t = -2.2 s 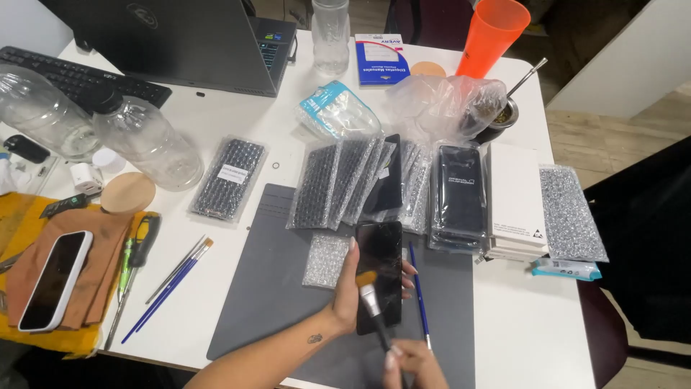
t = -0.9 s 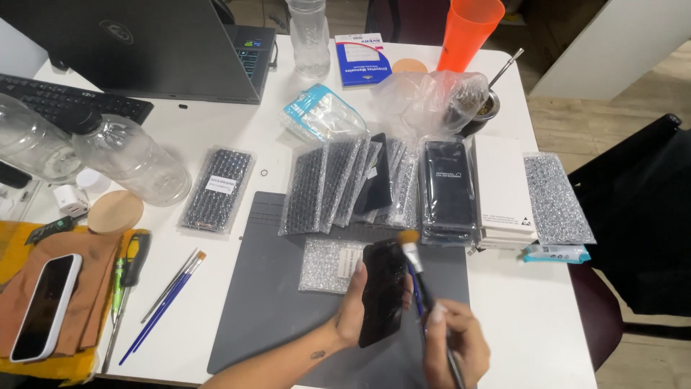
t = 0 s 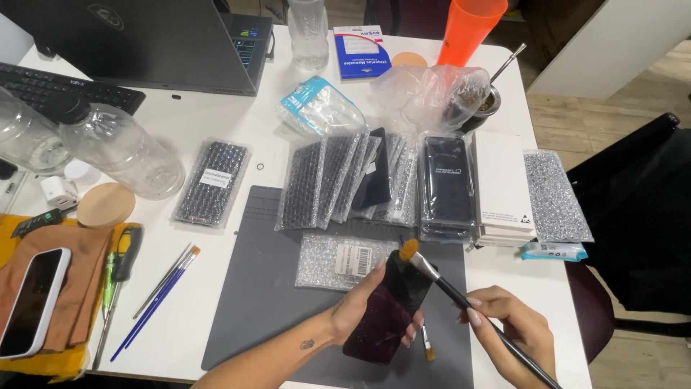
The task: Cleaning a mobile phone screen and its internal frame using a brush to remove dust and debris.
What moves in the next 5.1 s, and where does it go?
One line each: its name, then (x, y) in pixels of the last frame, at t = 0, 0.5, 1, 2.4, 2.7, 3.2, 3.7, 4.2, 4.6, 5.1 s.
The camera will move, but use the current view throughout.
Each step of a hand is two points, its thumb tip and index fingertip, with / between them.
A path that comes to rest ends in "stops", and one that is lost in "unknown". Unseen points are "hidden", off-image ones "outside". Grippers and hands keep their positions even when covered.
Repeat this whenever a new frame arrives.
black phone screen assembly: (389, 307) (388, 303) (380, 293) (374, 273) (381, 282) (388, 288) (393, 298) stops
black-handled brush: (492, 330) (504, 331) (500, 350) (460, 296) (476, 286) stops
blue-handled brush: (424, 330) (424, 330) (424, 330) (424, 330) (431, 299) hidden hidden hidden hidden (474, 317)
left hand: (382, 258)/(422, 309) (378, 251)/(423, 311) (370, 239)/(418, 290) (352, 242)/(406, 268) (364, 271)/(411, 266) (375, 278)/(413, 284) (372, 285)/(420, 287) (376, 286)/(419, 291) (369, 283)/(418, 279) (374, 267)/(422, 284)
right hand: (468, 313)/(469, 319) (456, 339)/(458, 342) (464, 352)/(470, 364) (428, 303)/(443, 303) (422, 314)/(436, 313) (480, 310)/(491, 311) (474, 292)/(482, 294) (463, 303)/(470, 306) (444, 311)/(452, 312) (412, 323)/(417, 320)

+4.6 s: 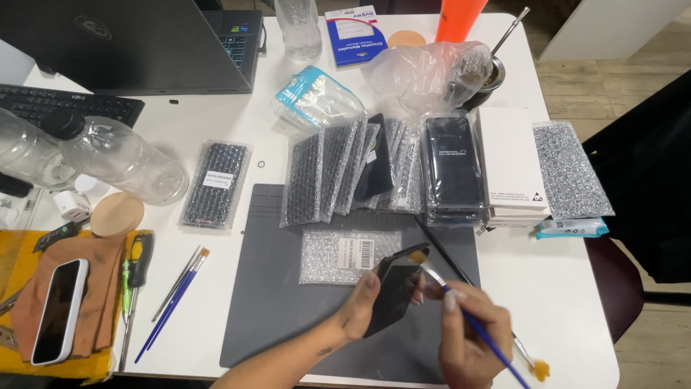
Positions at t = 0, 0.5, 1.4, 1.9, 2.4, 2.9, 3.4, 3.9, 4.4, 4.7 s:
black phone screen assembly: (395, 289) (397, 292) (372, 261) (376, 263) (389, 281) (397, 300) (398, 299) (403, 305) (396, 291) (399, 278)
blue-handled brush: (475, 323) (443, 335) (413, 378) (439, 381) (495, 366) (530, 327) (538, 335) (506, 332) (479, 338) (422, 339)
left hand: (371, 275)/(424, 267) (378, 259)/(429, 273) (331, 221)/(396, 249) (339, 221)/(401, 245) (366, 228)/(428, 274) (384, 243)/(441, 291) (385, 248)/(438, 292) (396, 260)/(439, 302) (380, 253)/(435, 262) (412, 280)/(405, 254)
right hand: (451, 300)/(460, 301) (418, 314)/(422, 311) (394, 365)/(393, 359) (419, 367)/(421, 367) (444, 357)/(443, 354) (471, 304)/(474, 303) (481, 304)/(486, 308) (468, 296)/(474, 295) (465, 314)/(457, 295) (394, 321)/(413, 298)

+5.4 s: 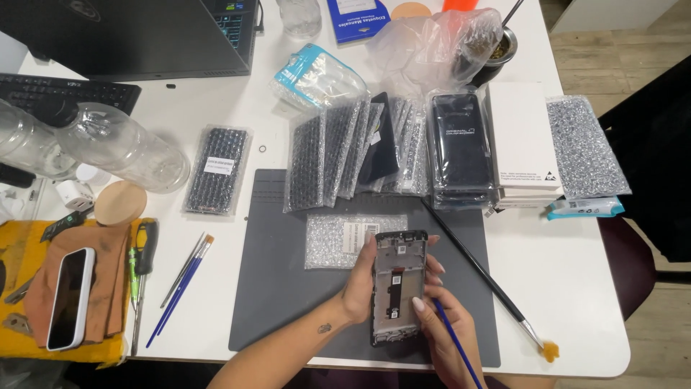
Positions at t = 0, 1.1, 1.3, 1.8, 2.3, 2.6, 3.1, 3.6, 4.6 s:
blue-handled brush: (453, 337) (471, 317) (474, 318) (473, 324) (489, 324) (497, 321) (491, 326) (469, 349) (472, 339)
left hand: (367, 233)/(437, 242) (381, 234)/(436, 241) (382, 235)/(437, 244) (382, 234)/(436, 243) (384, 237)/(438, 245) (384, 240)/(437, 258) (383, 237)/(438, 245) stops
right hand: (417, 302)/(414, 294) (429, 279)/(433, 289) (433, 277)/(433, 289) (434, 285)/(433, 291) (451, 281)/(455, 298) (466, 272)/(466, 291) (456, 279)/(459, 300) (435, 307)/(438, 327) (442, 294)/(447, 318)

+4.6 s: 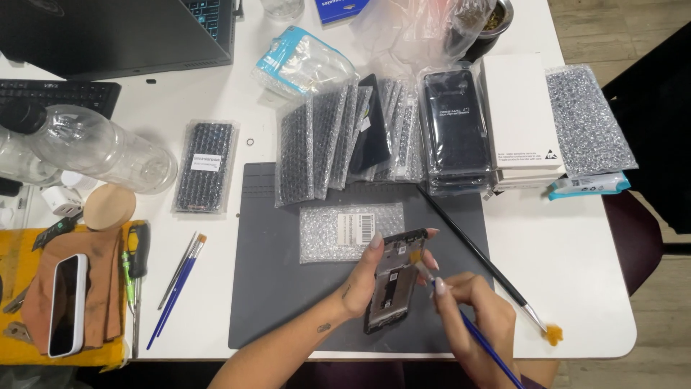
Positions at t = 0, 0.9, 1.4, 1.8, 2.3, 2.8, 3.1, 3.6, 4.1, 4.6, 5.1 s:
black phone screen assembly: (394, 280) (398, 282) (399, 283) (400, 286) (401, 285) (400, 284) (400, 285) (387, 265) (389, 265) stops
blue-handled brush: (473, 330) (468, 335) (471, 332) (474, 337) (464, 344) (462, 347) (457, 354) (450, 369) (450, 363) (474, 337) (479, 340)
left hand: (376, 233)/(436, 232) (381, 241)/(441, 237) (386, 249)/(442, 238) (388, 256)/(444, 242) (389, 256)/(443, 241) (383, 253)/(444, 241) (384, 253)/(443, 240) (355, 215)/(415, 214) (358, 233)/(417, 218) (366, 236)/(423, 224) (365, 234)/(421, 222)
right hand: (441, 285)/(447, 309) (438, 290)/(441, 315) (445, 290)/(449, 319) (451, 294)/(451, 322) (434, 307)/(439, 329) (435, 311)/(442, 334) (427, 319)/(430, 336) (413, 337)/(424, 355) (417, 325)/(423, 342) (431, 307)/(436, 303) (440, 312)/(442, 309)

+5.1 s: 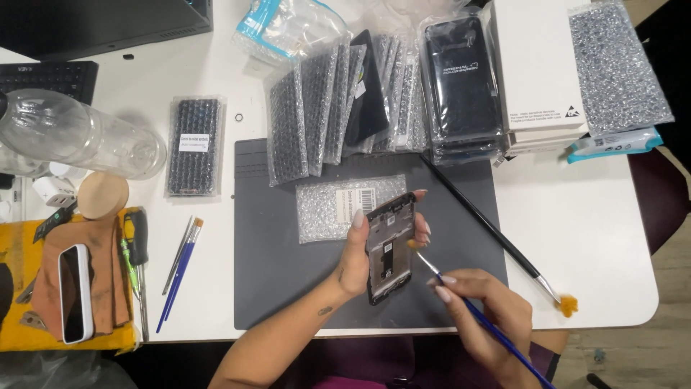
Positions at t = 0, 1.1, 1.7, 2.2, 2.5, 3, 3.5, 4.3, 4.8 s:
blue-handled brush: (484, 321) (462, 358) (464, 351) (455, 361) (458, 360) (465, 353) (477, 347) (490, 341) (467, 355)
left hand: (358, 212)/(422, 196) (353, 200)/(414, 189) stops
right hand: (442, 292)/(444, 289) (427, 321)/(418, 339) (430, 307)/(421, 325) (424, 321)/(414, 336) (425, 318)/(418, 333) (437, 315)/(427, 330) (447, 298)/(436, 312) (449, 288)/(443, 311) (421, 317)/(416, 341)

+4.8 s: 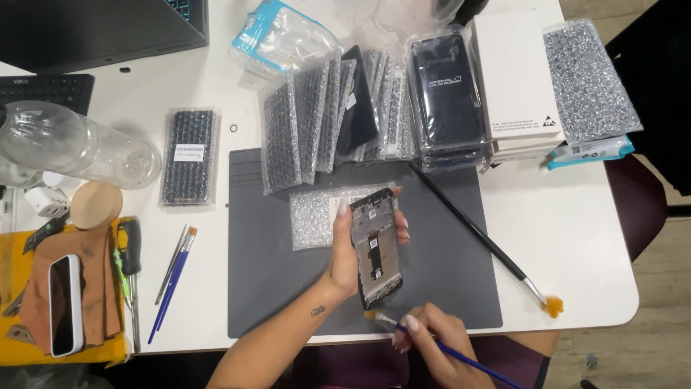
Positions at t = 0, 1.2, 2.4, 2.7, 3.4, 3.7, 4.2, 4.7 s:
black phone screen assembly: (376, 247) (376, 249) (378, 266) (376, 262) (374, 258) (372, 254) (371, 247) (369, 244)
blue-handled brush: (456, 354) (449, 368) (451, 320) (433, 338) (381, 382) (438, 369) (454, 363) (460, 361)
left hand: (343, 202)/(402, 193) (343, 204)/(402, 194) (354, 226)/(409, 211) (356, 219)/(408, 209) (354, 204)/(400, 205) (359, 200)/(399, 197) (331, 186)/(390, 192) (331, 183)/(395, 189)
right hand: (410, 319)/(407, 342) (397, 335)/(397, 360) (417, 303)/(422, 297) (401, 320)/(406, 326) (397, 354)/(406, 357) (410, 354)/(422, 365) (436, 331)/(432, 349) (453, 341)/(448, 362)

